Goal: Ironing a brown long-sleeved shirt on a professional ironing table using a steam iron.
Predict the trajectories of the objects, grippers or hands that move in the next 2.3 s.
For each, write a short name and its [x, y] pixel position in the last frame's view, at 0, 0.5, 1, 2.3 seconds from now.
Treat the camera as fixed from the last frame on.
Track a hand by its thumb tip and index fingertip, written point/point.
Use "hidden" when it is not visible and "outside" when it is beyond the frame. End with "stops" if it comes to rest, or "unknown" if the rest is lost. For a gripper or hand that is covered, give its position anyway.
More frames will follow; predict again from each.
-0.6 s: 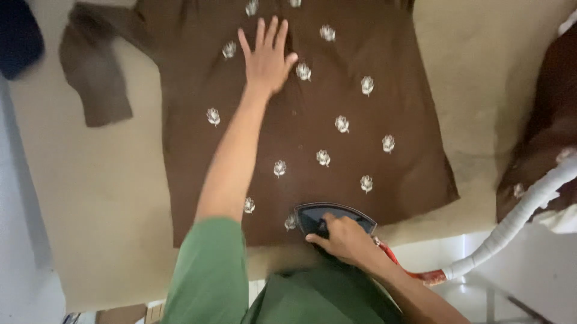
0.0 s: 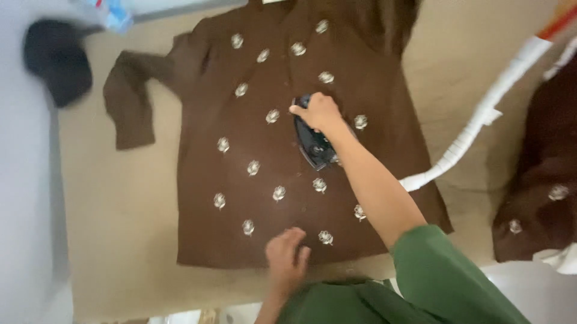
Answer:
black steam iron: [316, 135] [423, 155] [484, 159] [475, 177]
brown embroidered long-sleeved shirt: [284, 135] [284, 135] [284, 135] [272, 247]
left hand: [304, 247]/[300, 233] [257, 214]/[246, 204] [226, 218]/[216, 209] [186, 269]/[178, 261]
right hand: [291, 108]/[313, 116] [402, 125]/[426, 140] [472, 123]/[497, 122] [365, 251]/[373, 248]

